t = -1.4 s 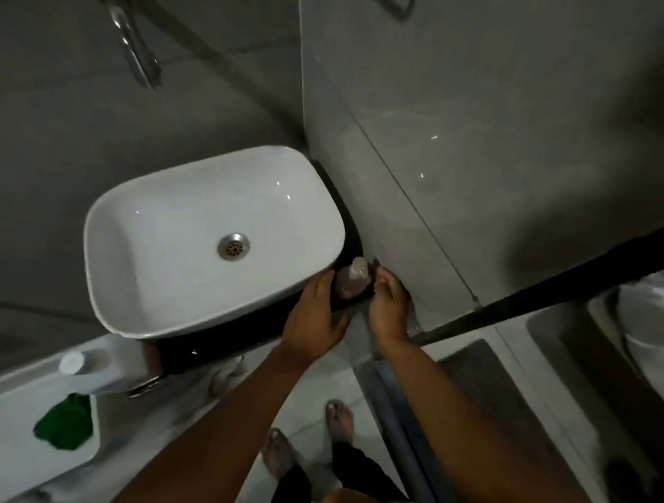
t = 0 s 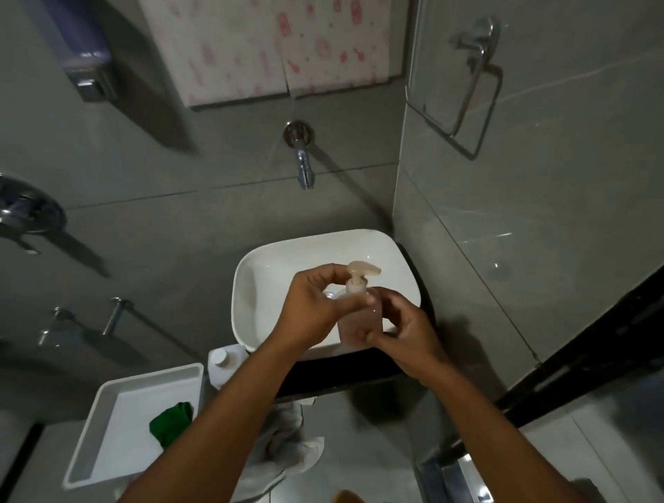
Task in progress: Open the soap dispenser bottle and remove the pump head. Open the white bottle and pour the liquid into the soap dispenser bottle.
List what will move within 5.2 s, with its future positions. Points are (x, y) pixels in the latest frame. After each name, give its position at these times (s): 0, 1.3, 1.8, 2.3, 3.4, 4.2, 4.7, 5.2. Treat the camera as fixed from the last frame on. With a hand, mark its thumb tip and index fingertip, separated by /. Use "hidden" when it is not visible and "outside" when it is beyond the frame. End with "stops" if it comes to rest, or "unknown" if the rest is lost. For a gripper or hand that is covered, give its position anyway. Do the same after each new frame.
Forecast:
clear pink soap dispenser bottle: (360, 318) (381, 313) (411, 335) (412, 335) (412, 350) (420, 343) stops
pump head with dip tube: (360, 276) (292, 251) (325, 375) (329, 374) (325, 379) stops
left hand: (372, 297)/(366, 282) (297, 247)/(289, 242) (329, 371)/(325, 369) (299, 394)/(317, 395) (408, 367)/(407, 347) (419, 358)/(412, 341) (289, 426)/(272, 415) (235, 397)/(221, 359)
right hand: (358, 332)/(365, 290) (375, 331)/(389, 290) (407, 355)/(416, 314) (411, 356)/(417, 316) (416, 367)/(424, 332) (425, 357)/(431, 341) (329, 388)/(329, 385) (247, 367)/(238, 372)

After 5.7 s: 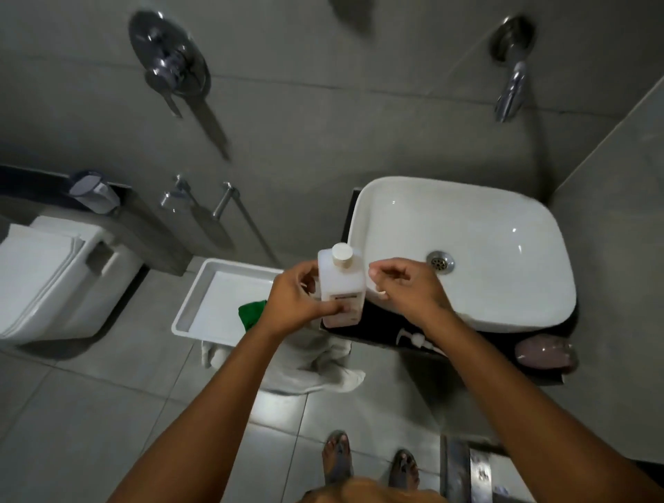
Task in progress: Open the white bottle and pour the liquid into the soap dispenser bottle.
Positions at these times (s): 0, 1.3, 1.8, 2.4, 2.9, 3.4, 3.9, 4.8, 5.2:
clear pink soap dispenser bottle: (545, 352) (545, 352) (545, 352) (545, 352) (545, 352) (545, 352) (545, 351) (552, 309) (518, 254)
white rectangular refill bottle: (341, 287) (404, 286) (401, 288) (359, 296) (336, 304) (332, 304) (329, 302) (373, 256) (443, 216)
small white screw cap: (342, 254) (430, 247) (428, 248) (430, 267) (382, 329) (375, 321) (380, 322) stops
left hand: (345, 307)/(329, 269) (407, 305)/(397, 262) (406, 308)/(395, 267) (357, 321)/(350, 277) (336, 325)/(329, 287) (328, 326)/(326, 289) (327, 326)/(327, 295) (375, 291)/(371, 243) (439, 254)/(444, 187)
right hand: (370, 271)/(368, 268) (412, 256)/(393, 236) (412, 274)/(382, 243) (416, 285)/(414, 252) (378, 339)/(383, 324) (373, 330)/(381, 313) (521, 368)/(555, 374) (524, 320)/(583, 292) (501, 278)/(557, 230)

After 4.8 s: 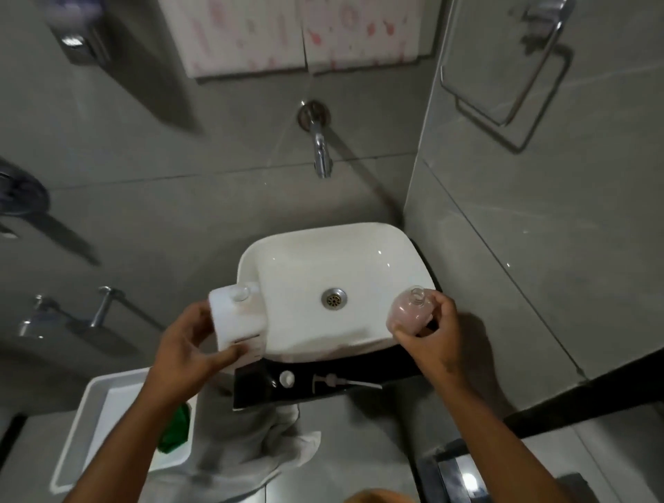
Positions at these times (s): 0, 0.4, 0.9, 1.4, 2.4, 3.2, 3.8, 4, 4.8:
clear pink soap dispenser bottle: (411, 312) (361, 279) (355, 287) (360, 287) (360, 288) stops
white rectangular refill bottle: (239, 323) (273, 271) (277, 267) (289, 264) (293, 257) stops
left hand: (250, 355)/(232, 310) (275, 306)/(267, 246) (275, 300)/(276, 231) (279, 294)/(289, 227) (274, 285)/(291, 221) (267, 284)/(290, 220) stops
right hand: (389, 331)/(419, 293) (345, 306)/(371, 254) (339, 312)/(364, 260) (344, 312)/(369, 259) (347, 312)/(370, 261) (345, 312)/(367, 262) (345, 312)/(368, 262) (346, 313)/(368, 263) (348, 314)/(371, 268)

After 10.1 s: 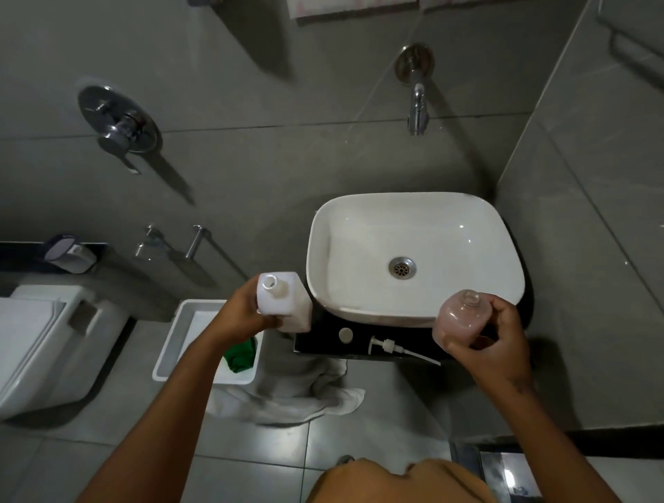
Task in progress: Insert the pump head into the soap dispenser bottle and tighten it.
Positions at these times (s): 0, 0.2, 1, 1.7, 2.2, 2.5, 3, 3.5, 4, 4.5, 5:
clear pink soap dispenser bottle: (463, 318) (464, 321) (474, 335) (507, 348) (504, 343) (472, 337) (450, 330) (444, 332) (449, 324) (446, 317) (447, 315)
pump head with dip tube: (393, 347) (393, 347) (393, 347) (394, 347) (397, 345) (411, 264) (446, 266) (441, 290) (453, 280) (452, 268) (449, 272)
white rectangular refill bottle: (284, 301) (294, 317) (308, 316) stops
left hand: (277, 327)/(277, 285) (285, 342)/(292, 302) (304, 357)/(292, 321) (399, 337)/(389, 354) (406, 350)/(396, 356) (438, 273)/(411, 263) (463, 286)/(446, 264) (460, 327)/(457, 294) (459, 302)/(463, 274) (474, 297)/(467, 264) (463, 295)/(467, 266)
right hand: (441, 345)/(475, 297) (442, 344)/(470, 300) (448, 358)/(485, 316) (481, 376)/(517, 324) (480, 372)/(511, 318) (445, 378)/(461, 328) (421, 347)/(454, 313) (420, 355)/(446, 305) (425, 344)/(454, 291) (425, 338)/(453, 286) (423, 339)/(453, 283)

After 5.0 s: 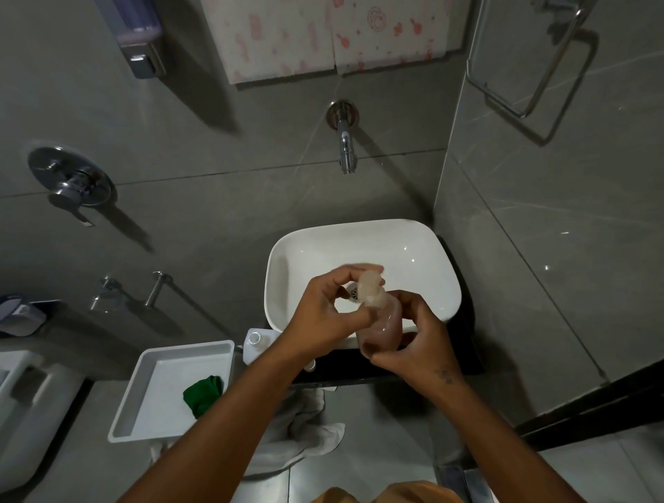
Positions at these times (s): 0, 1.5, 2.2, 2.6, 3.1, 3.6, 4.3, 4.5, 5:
clear pink soap dispenser bottle: (380, 327) (377, 324) (376, 319) (379, 313) (375, 306) stops
pump head with dip tube: (371, 287) (375, 276) (371, 270) (373, 264) (373, 257) (369, 253) (373, 245) (374, 254) (373, 254)
left hand: (383, 305)/(382, 280) (388, 304)/(382, 276) (380, 289)/(376, 264) (374, 289)/(367, 258) (377, 283)/(356, 239) (378, 285)/(361, 239) (388, 280)/(369, 246) (379, 282)/(373, 246) (384, 284)/(374, 245)
right hand: (361, 351)/(382, 297) (360, 347)/(381, 295) (358, 344)/(380, 289) (359, 335)/(383, 286) (357, 329)/(379, 280) (355, 322)/(379, 275) stops

